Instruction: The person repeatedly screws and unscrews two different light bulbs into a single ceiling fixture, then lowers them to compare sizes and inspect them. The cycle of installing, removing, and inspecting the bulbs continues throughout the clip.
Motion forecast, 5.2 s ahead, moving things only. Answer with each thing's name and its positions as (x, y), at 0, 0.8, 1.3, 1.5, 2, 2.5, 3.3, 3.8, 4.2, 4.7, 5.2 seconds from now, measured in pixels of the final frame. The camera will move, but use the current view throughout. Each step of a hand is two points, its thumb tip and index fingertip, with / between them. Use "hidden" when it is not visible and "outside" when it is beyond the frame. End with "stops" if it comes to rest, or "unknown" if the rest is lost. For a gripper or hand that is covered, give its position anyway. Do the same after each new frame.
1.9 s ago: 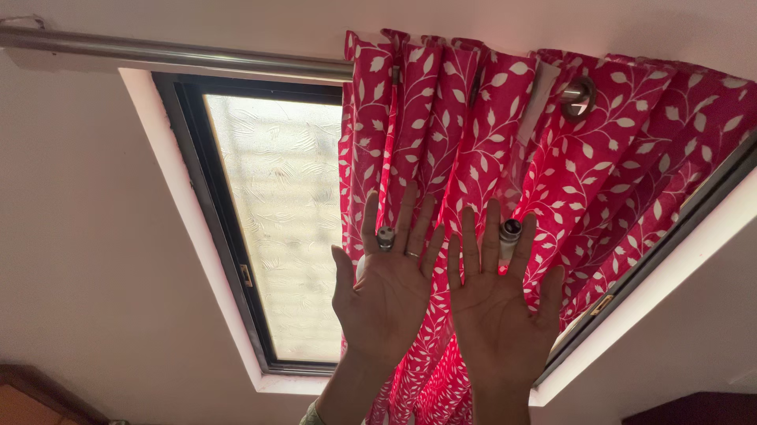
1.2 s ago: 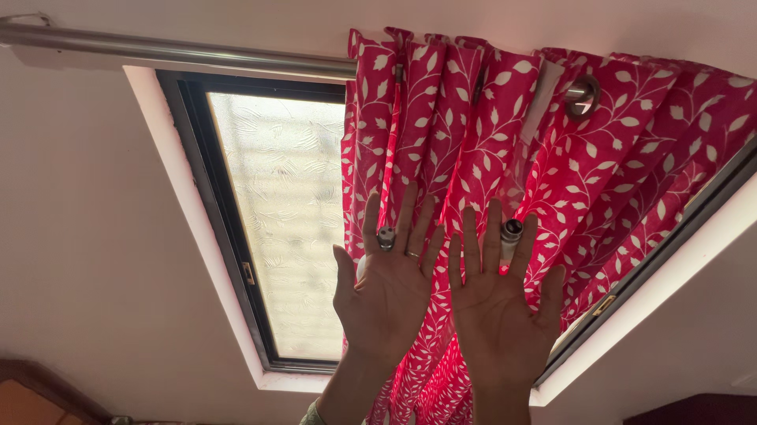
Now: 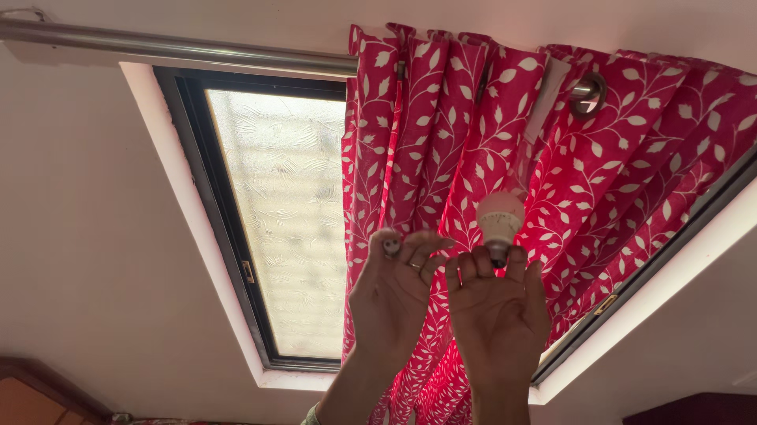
large white light bulb: (390, 249) (508, 274) (496, 211) (509, 117) outside outside outside outside outside outside outside
small cream light bulb: (500, 223) (600, 219) (600, 149) (657, 71) outside outside outside outside outside outside outside
left hand: (370, 235)/(395, 242) (466, 342)/(460, 370) (518, 252)/(472, 193) (523, 166)/(503, 89) outside outside outside outside outside outside outside
right hand: (541, 263)/(515, 256) (605, 236)/(555, 207) (599, 178)/(573, 148) (617, 102)/(616, 71) outside outside outside outside outside outside outside

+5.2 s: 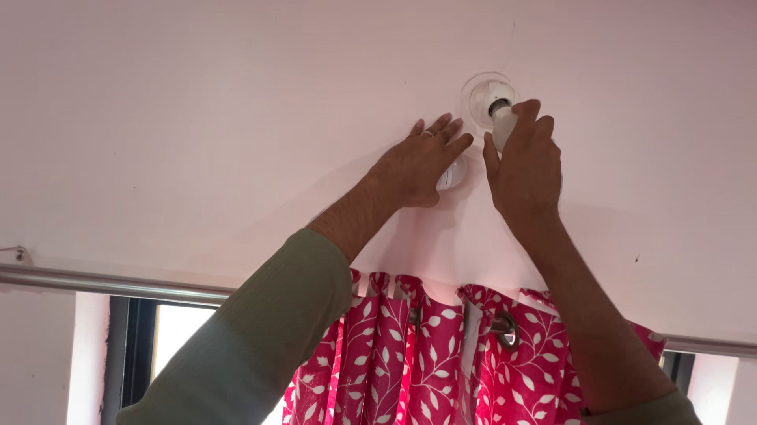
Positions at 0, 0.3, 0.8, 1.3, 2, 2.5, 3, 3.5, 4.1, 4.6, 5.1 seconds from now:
large white light bulb: (450, 172) (450, 174) (450, 174) (451, 173) (453, 175) (452, 173) (452, 171) (453, 173) (403, 202) (259, 410) outside
small cream light bulb: (505, 126) (509, 128) (510, 128) (508, 129) (508, 131) (510, 128) (515, 138) (510, 143) (454, 190) (365, 366) outside
left hand: (427, 184)/(464, 139) (428, 186)/(463, 139) (428, 188)/(463, 139) (430, 187)/(464, 137) (430, 187)/(463, 139) (430, 182)/(464, 136) (431, 184)/(464, 134) (442, 186)/(457, 136) (374, 230)/(404, 163) outside/(249, 348) outside
right hand: (485, 141)/(521, 112) (492, 146)/(531, 104) (497, 151)/(514, 109) (490, 146)/(524, 110) (490, 151)/(516, 107) (493, 152)/(505, 109) (497, 153)/(524, 118) (489, 158)/(514, 119) (444, 208)/(446, 171) (340, 374)/(364, 341) outside

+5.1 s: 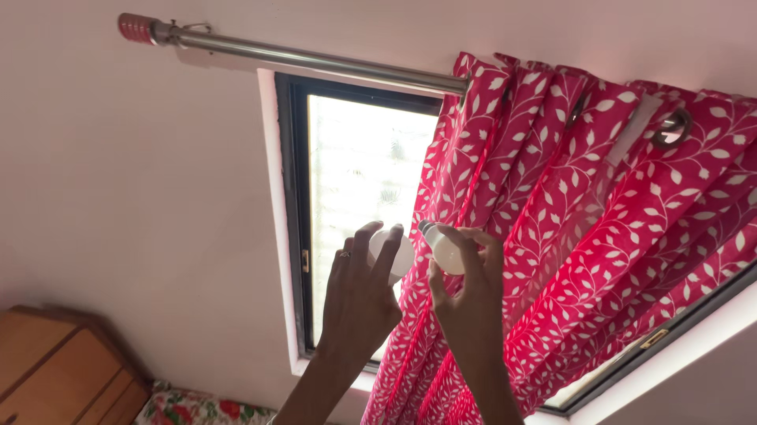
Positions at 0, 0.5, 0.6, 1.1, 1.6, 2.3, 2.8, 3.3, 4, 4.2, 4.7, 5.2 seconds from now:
large white light bulb: (393, 253) (343, 285) (322, 293) (123, 359) outside outside outside outside outside outside outside outside
small cream light bulb: (448, 249) (406, 274) (390, 280) (187, 317) (44, 330) outside outside outside outside outside outside hidden
left hand: (380, 284)/(394, 228) (324, 312)/(345, 255) (306, 315)/(323, 262) (119, 385)/(106, 330) outside outside outside outside outside outside outside unknown
right hand: (433, 262)/(442, 228) (398, 294)/(397, 251) (379, 300)/(379, 256) (172, 343)/(196, 288) (13, 362)/(68, 299) outside outside outside outside outside outside outside

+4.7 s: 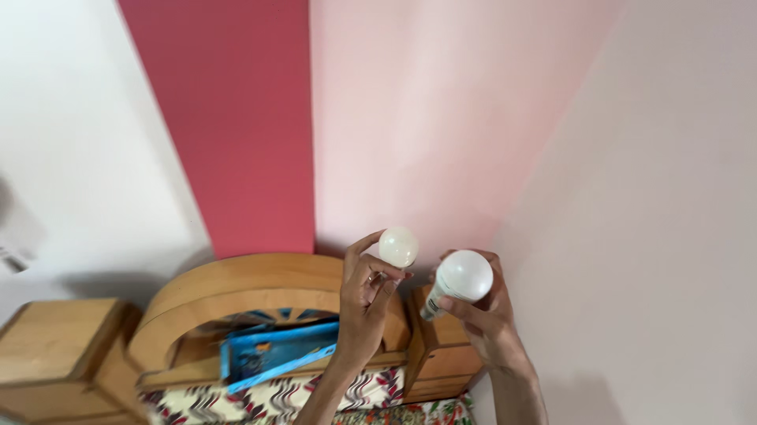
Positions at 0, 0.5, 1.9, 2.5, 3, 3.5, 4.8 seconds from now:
large white light bulb: (460, 280) (388, 329) outside hidden hidden hidden hidden
small cream light bulb: (397, 248) (338, 285) outside hidden hidden hidden hidden
left hand: (395, 278)/(400, 274) (339, 322)/(331, 304) outside unknown
right hand: (442, 300)/(456, 259) (379, 363)/(368, 283) outside unknown

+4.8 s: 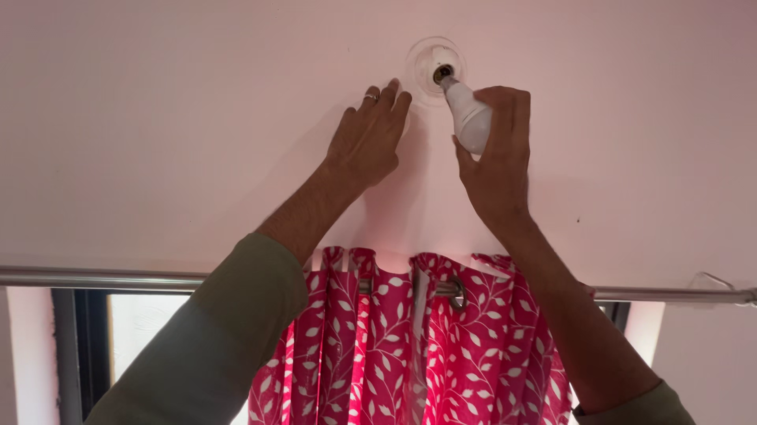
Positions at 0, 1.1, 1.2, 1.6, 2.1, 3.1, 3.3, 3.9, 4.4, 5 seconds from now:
large white light bulb: (470, 118) (446, 99) (445, 100) (454, 102) (452, 101) (455, 101) (458, 108) (456, 105) (482, 126) (541, 260)
small cream light bulb: hidden hidden hidden hidden hidden hidden hidden hidden (415, 131) (434, 260)
left hand: (377, 142)/(397, 103) (387, 152)/(403, 111) (388, 153)/(404, 113) (388, 153)/(408, 105) (384, 157)/(406, 106) (385, 155)/(407, 103) (387, 154)/(406, 104) (385, 156)/(405, 106) (403, 156)/(416, 98) (432, 279)/(449, 227)
right hand: (459, 138)/(477, 96) (427, 130)/(445, 75) (423, 126)/(451, 72) (434, 136)/(445, 82) (456, 140)/(437, 92) (465, 141)/(438, 95) (457, 140)/(447, 89) (466, 146)/(439, 101) (457, 147)/(486, 88) (493, 278)/(589, 231)

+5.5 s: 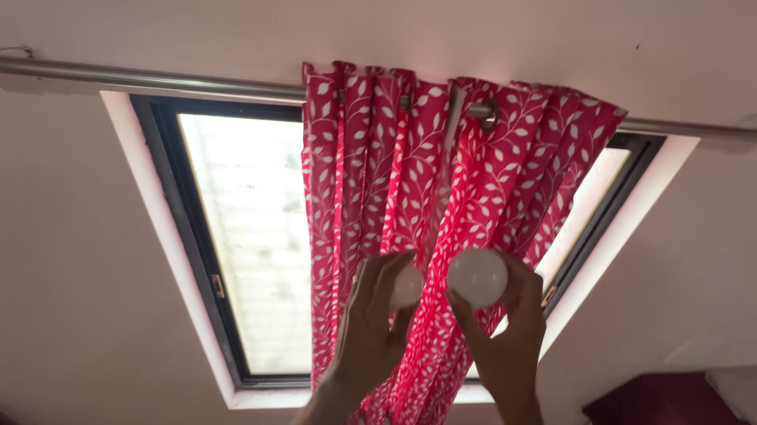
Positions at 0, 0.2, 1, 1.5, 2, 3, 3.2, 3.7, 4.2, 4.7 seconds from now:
large white light bulb: (477, 279) (451, 330) outside outside hidden hidden hidden hidden hidden hidden
small cream light bulb: (406, 286) (389, 334) (591, 400) outside hidden hidden hidden hidden hidden hidden
left hand: (413, 298)/(409, 249) (395, 360)/(396, 302) outside/(624, 398) outside unknown
right hand: (451, 296)/(500, 256) (427, 348)/(470, 312) outside outside unknown

